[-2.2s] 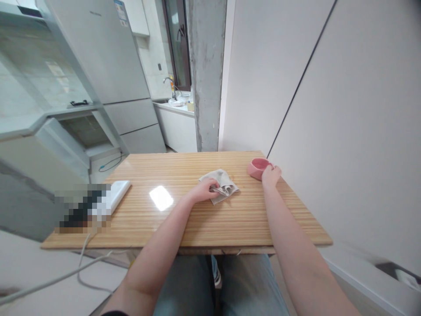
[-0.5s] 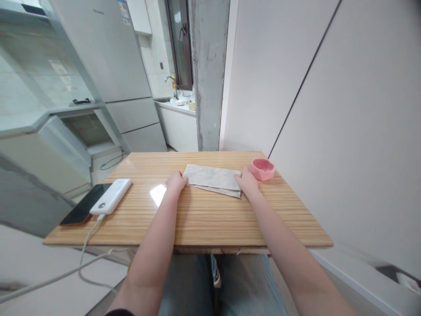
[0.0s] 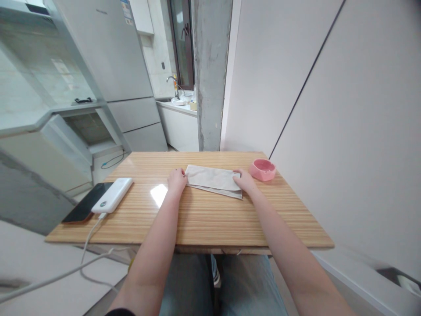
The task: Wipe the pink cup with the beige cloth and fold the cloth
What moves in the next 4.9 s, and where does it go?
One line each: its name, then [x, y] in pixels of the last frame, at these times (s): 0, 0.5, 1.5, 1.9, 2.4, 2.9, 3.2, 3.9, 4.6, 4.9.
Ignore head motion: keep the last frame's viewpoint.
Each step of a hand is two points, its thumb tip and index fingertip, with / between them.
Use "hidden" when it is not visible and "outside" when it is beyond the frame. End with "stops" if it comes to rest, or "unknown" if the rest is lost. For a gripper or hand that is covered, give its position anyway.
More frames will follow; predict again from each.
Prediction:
beige cloth: [214, 180] [214, 178] [215, 179] [214, 178] [209, 182] [207, 181] [207, 180] [206, 177] [204, 178] [222, 183]
left hand: [184, 176]/[184, 176] [186, 175]/[186, 174] [186, 176]/[186, 172] [203, 181]/[203, 174] [189, 174]/[186, 171] [188, 179]/[185, 174] [188, 178]/[181, 168] [215, 183]/[219, 179] [198, 175]/[197, 173] [203, 179]/[205, 176]
right hand: [235, 178]/[232, 172] [234, 175]/[233, 168] [238, 182]/[236, 179] [222, 180]/[227, 171] [222, 182]/[227, 172] [223, 181]/[229, 172] [223, 181]/[228, 173] [220, 184]/[223, 174] [209, 174]/[208, 165] [206, 181]/[211, 173]

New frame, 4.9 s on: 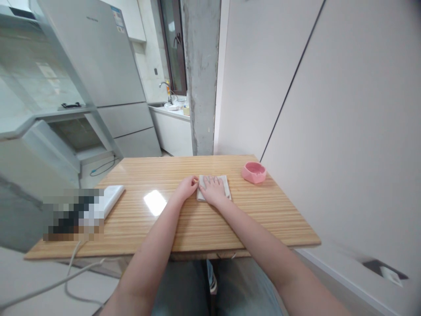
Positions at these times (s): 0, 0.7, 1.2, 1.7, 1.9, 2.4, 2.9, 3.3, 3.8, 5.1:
pink cup: [254, 172] [254, 172] [254, 172] [254, 172] [254, 172] [253, 169] [204, 169] [158, 165] [141, 175] [141, 176]
beige cloth: [216, 187] [273, 205] [273, 205] [273, 205] [273, 205] [273, 205] [273, 205] [273, 205] [273, 205] [140, 202]
left hand: [197, 184]/[199, 181] [201, 186]/[202, 185] [204, 187]/[207, 183] [204, 186]/[207, 184] [207, 186]/[207, 181] [206, 187]/[207, 181] [207, 186]/[206, 179] [166, 174]/[160, 169] [151, 179]/[144, 176] [137, 197]/[134, 189]
right hand: [200, 186]/[205, 177] [247, 186]/[241, 181] [203, 182]/[197, 179] [203, 182]/[198, 181] [219, 173]/[219, 165] [246, 172]/[246, 172] [204, 182]/[204, 182] [210, 180]/[208, 173] [214, 180]/[211, 175] [202, 201]/[195, 198]

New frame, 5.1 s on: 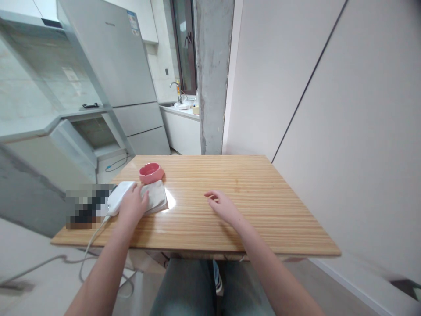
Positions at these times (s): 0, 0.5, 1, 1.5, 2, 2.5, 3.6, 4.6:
pink cup: [151, 173] [151, 173] [151, 173] [151, 173] [151, 173] [151, 173] hidden [219, 176]
beige cloth: [151, 197] [136, 206] [142, 203] stops
left hand: [148, 193]/[145, 185] [160, 193]/[164, 187] [218, 177]/[221, 177] stops
right hand: [210, 201]/[203, 197] [222, 181]/[218, 179] [219, 176]/[216, 173] [219, 178]/[215, 177] [220, 178]/[215, 176] [220, 177]/[215, 177] [220, 173]/[218, 174] [223, 175]/[223, 169]

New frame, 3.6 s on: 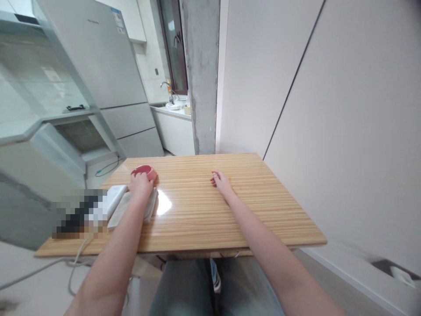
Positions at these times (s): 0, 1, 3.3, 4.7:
pink cup: hidden [212, 175] [206, 173] [205, 170]
beige cloth: [132, 209] [132, 209] [211, 177] [213, 177]
right hand: [213, 172]/[211, 173] [216, 174]/[216, 169] [206, 189]/[205, 182] [211, 182]/[207, 178]

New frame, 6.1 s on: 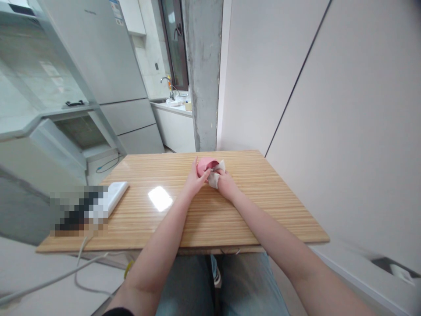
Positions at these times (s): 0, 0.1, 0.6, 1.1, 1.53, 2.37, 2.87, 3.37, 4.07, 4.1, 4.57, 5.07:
pink cup: [207, 167] [207, 166] [209, 165] [205, 167] [205, 167] [208, 165] [207, 165] [205, 167] [210, 166] [210, 166] [208, 166] [211, 175]
beige cloth: [216, 174] [218, 174] [218, 173] [215, 174] [214, 174] [218, 174] [216, 174] [214, 175] [218, 175] [218, 175] [217, 175] [227, 165]
left hand: [211, 171]/[198, 158] [212, 172]/[195, 158] [211, 170]/[195, 162] [207, 172]/[197, 161] [204, 174]/[196, 160] [210, 170]/[194, 159] [209, 169]/[195, 161] [206, 169]/[195, 158] [210, 170]/[197, 163] [210, 170]/[197, 163] [209, 169]/[197, 162] [208, 171]/[205, 169]
right hand: [213, 180]/[209, 177] [213, 181]/[209, 177] [215, 179]/[210, 176] [213, 180]/[210, 177] [213, 180]/[210, 179] [214, 179]/[208, 175] [213, 180]/[210, 179] [213, 180]/[209, 178] [214, 180]/[210, 178] [214, 180]/[209, 178] [214, 180]/[210, 178] [224, 172]/[219, 164]

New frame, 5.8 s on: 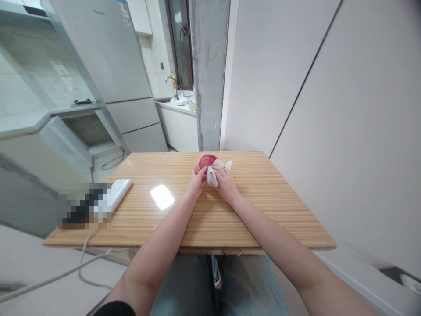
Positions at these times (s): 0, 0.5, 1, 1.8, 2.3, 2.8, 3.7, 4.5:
right hand: [215, 180]/[209, 171] [213, 183]/[207, 172] [218, 178]/[212, 176] [215, 181]/[212, 181] [214, 182]/[210, 180] [215, 181]/[210, 179] [215, 179]/[212, 176] [212, 182]/[209, 175]

